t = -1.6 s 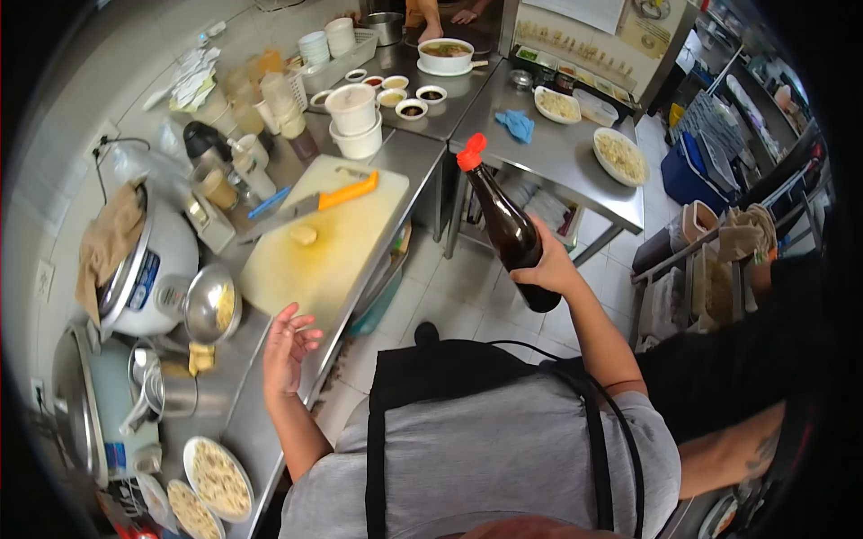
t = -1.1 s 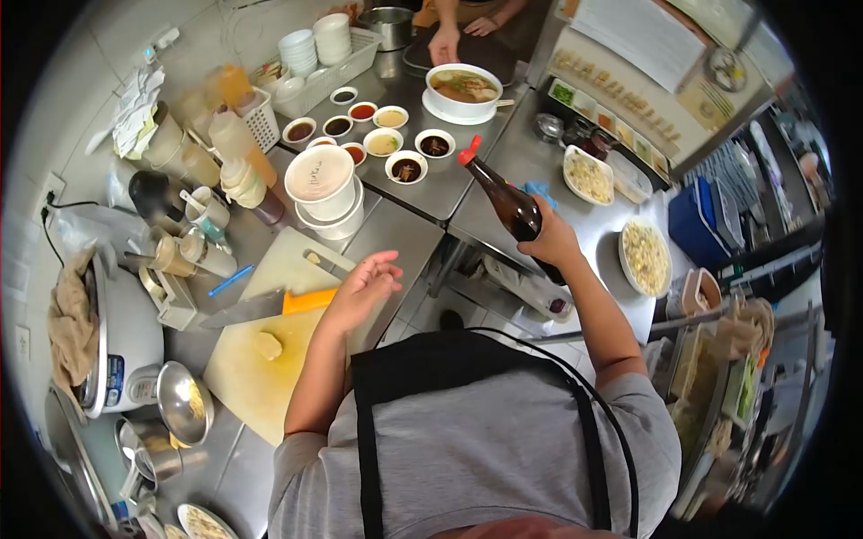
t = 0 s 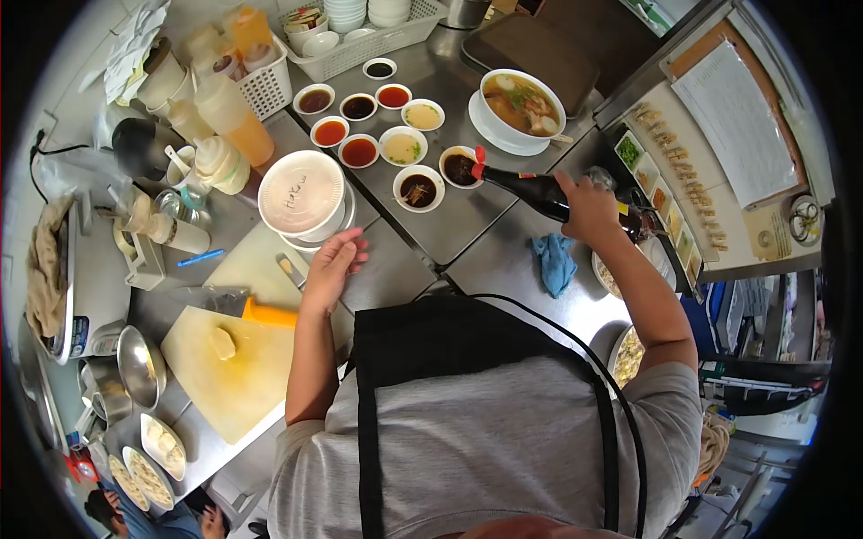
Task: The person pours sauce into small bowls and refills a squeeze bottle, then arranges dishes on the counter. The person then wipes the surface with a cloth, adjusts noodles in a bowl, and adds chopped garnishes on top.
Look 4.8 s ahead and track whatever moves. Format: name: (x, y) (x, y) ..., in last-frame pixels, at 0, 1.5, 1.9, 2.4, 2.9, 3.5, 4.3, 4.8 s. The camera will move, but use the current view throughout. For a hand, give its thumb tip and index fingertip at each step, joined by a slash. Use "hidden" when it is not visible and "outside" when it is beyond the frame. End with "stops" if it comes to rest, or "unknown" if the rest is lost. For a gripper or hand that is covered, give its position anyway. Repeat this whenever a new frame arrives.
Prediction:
brown sauce bottle with red cap: (546, 193) (530, 197) (526, 194) (513, 210) (516, 203) (514, 193) (508, 190) (491, 229)
left hand: (352, 242)/(361, 232) (401, 209)/(384, 190) (408, 197)/(399, 191) (433, 215)/(403, 162) (433, 218)/(400, 169) unknown
right hand: (575, 227)/(563, 174) (562, 235)/(560, 183) (556, 231)/(558, 180) (547, 242)/(537, 191) (553, 230)/(534, 183) (555, 218)/(530, 172) (536, 237)/(546, 178) (487, 302)/(490, 216)

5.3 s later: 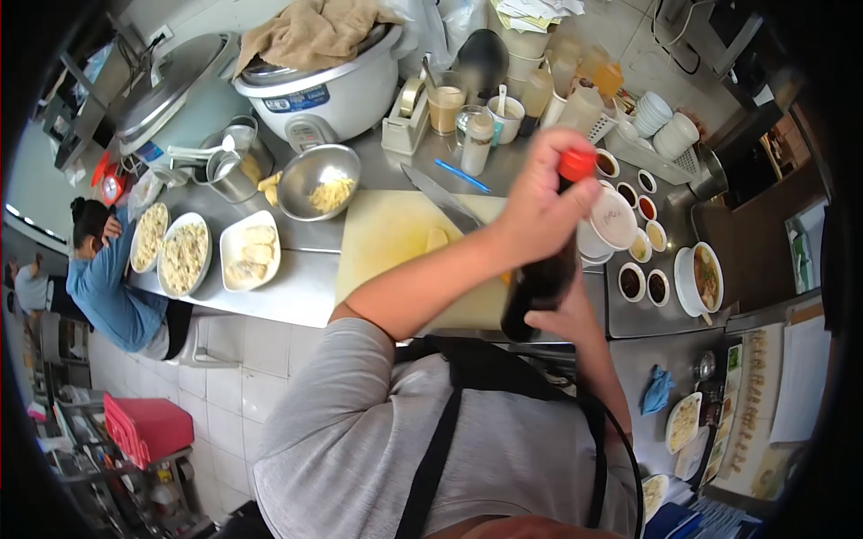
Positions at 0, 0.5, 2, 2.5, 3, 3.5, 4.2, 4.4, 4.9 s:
brown sauce bottle with red cap: (542, 269) (370, 123) (361, 121) stops
blue cloth: (657, 389) (657, 389) (655, 356) (643, 312) (648, 321) (683, 346) (660, 299) (672, 303) (661, 289)
small white bowl of dark sauce: (658, 287) (658, 287) (658, 287) (658, 287) (658, 287) (661, 291) (681, 278) (691, 262) (681, 256)
left hand: (592, 185)/(583, 146) (361, 56)/(345, 44) (635, 304)/(644, 263) (630, 304)/(640, 262) (642, 304)/(657, 261) (653, 308)/(675, 275) (676, 293)/(701, 257) (686, 279)/(710, 238) (681, 275)/(698, 232)
right hand: (530, 317)/(562, 235) (555, 304)/(586, 272) (659, 355)/(663, 353) (652, 299)/(654, 293) (659, 330)/(661, 322) (686, 357)/(693, 354) (671, 286)/(673, 280) (660, 270)/(667, 265) (651, 284)/(650, 270)

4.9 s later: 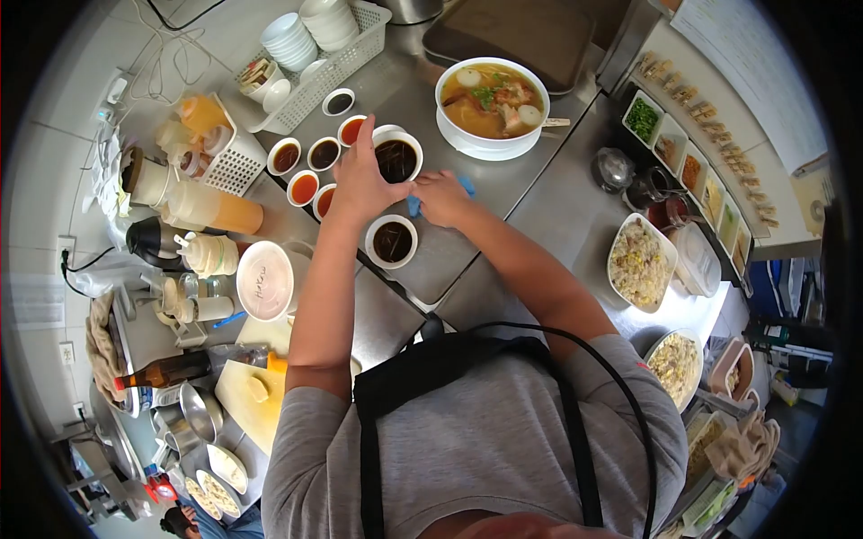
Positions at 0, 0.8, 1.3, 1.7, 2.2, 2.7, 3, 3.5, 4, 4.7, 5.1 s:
blue cloth: (438, 194) (484, 262) (475, 265) (476, 267) (464, 250) (479, 240) (452, 283) (400, 357) (470, 265) (486, 243) (485, 238)
small white bowl of dark sauce: (395, 159) (430, 187) stops
white square plate of rolls: (228, 468) (228, 468) (228, 468) (228, 468) (228, 468) (228, 468) (227, 468) (230, 467) (193, 457) (360, 22) (408, 64)
left hand: (410, 185)/(369, 119) (442, 212)/(410, 159) (390, 177)/(343, 159) (388, 180)/(346, 165) (403, 298)/(379, 266) (231, 463)/(223, 466) (234, 492)/(241, 490) (235, 488)/(241, 484) (188, 486)/(194, 478) (326, 64)/(340, 68) (399, 85)/(405, 83)
right hand: (424, 201)/(407, 192) (487, 277)/(464, 267) (483, 282)/(464, 268) (483, 284)/(464, 269) (471, 252)/(463, 233) (478, 237)/(478, 206) (444, 295)/(463, 266) (373, 367)/(368, 347) (482, 264)/(489, 242) (508, 235)/(512, 226) (505, 228)/(507, 220)

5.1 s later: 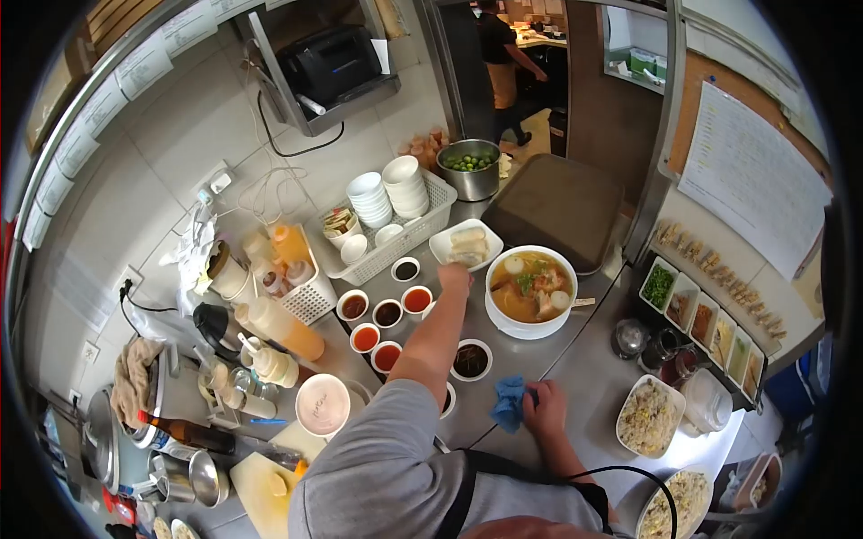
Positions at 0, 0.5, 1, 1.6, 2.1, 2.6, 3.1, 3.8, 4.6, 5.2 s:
blue cloth: (511, 403) (510, 402) (510, 400) (522, 409) (548, 476) stops
paper order ticket: hidden hidden hidden (451, 133) (552, 399) (548, 399) (549, 396) (546, 351) (548, 319) outside
left hand: (457, 265)/(463, 263) (468, 254)/(465, 264) outside (449, 176)/(442, 171) (541, 414)/(539, 408) (536, 418)/(539, 394) (534, 420)/(538, 398) (525, 351)/(534, 334) (518, 328)/(521, 296) outside
right hand: (529, 396)/(531, 389) (529, 396)/(532, 389) (519, 401)/(527, 387) (530, 418)/(525, 406) (564, 455)/(564, 444) (561, 429)/(555, 421) (573, 415)/(571, 410) (586, 397)/(589, 387) stops

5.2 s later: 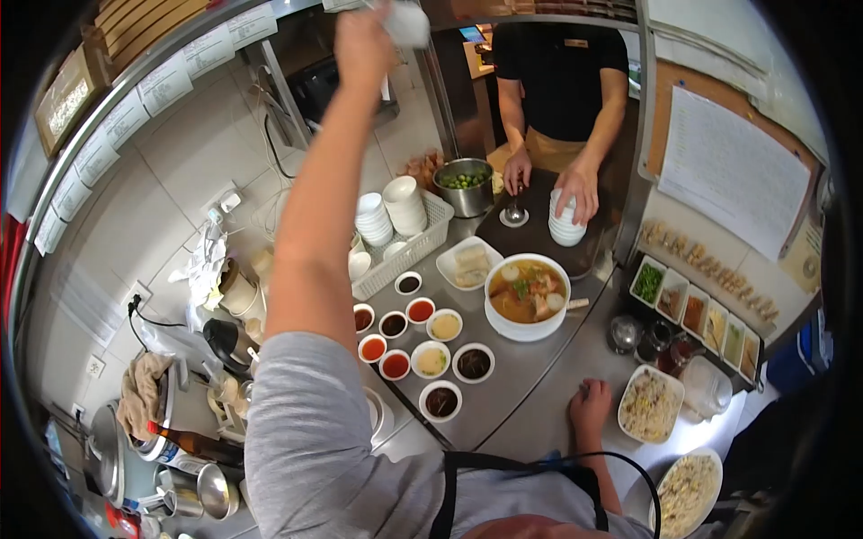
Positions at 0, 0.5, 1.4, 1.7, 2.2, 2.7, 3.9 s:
blue cloth: (552, 458) (552, 458) (552, 458) (552, 458) (552, 466) (543, 383) (570, 421)
left hand: (376, 29)/(387, 8) (281, 17)/(279, 10) (319, 71)/(300, 55) (345, 193)/(351, 193) (281, 469)/(296, 460) (380, 521)/(388, 521) (415, 501)/(420, 489)
right hand: (584, 394)/(588, 385) (582, 390)/(584, 383) (581, 392)/(583, 387) (580, 395)/(584, 387) (561, 469)/(557, 458) (540, 395)/(536, 378) (638, 537)/(636, 533)

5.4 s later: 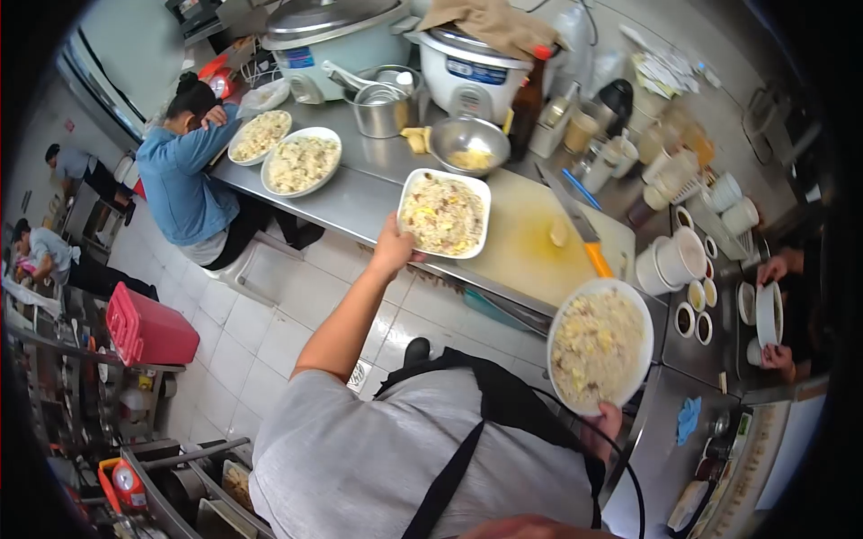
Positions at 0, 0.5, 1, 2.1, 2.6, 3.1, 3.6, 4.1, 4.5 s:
square white dish of fried rice: (444, 214) (369, 186) (377, 154) stops
large round plate of fried rice: (599, 346) (440, 203) (429, 230) (427, 217) (438, 212) (433, 213) (456, 197) stops
steel bowl of shredded ginger: (468, 144) (468, 144) (468, 144) (471, 136) (444, 123) stops
small clear shaker jar: (601, 167) (601, 167) (601, 167) (601, 167) (601, 167) (601, 167) (601, 167) (618, 190) (561, 217)
left hand: (409, 236)/(407, 214) (343, 204)/(349, 193) (364, 181)/(372, 173) (378, 204)/(386, 209) (391, 198)/(398, 202) (380, 204)/(374, 200) (604, 181)/(587, 148) (639, 193)/(636, 169) (585, 220)/(590, 202)
right hand: (604, 403)/(605, 379) (474, 237)/(466, 226) (461, 259)/(461, 244) (486, 154)/(490, 153) (463, 137)/(468, 131) (555, 199)/(548, 207) (682, 278)/(677, 271) (636, 175)/(648, 177) (588, 192)/(596, 201)

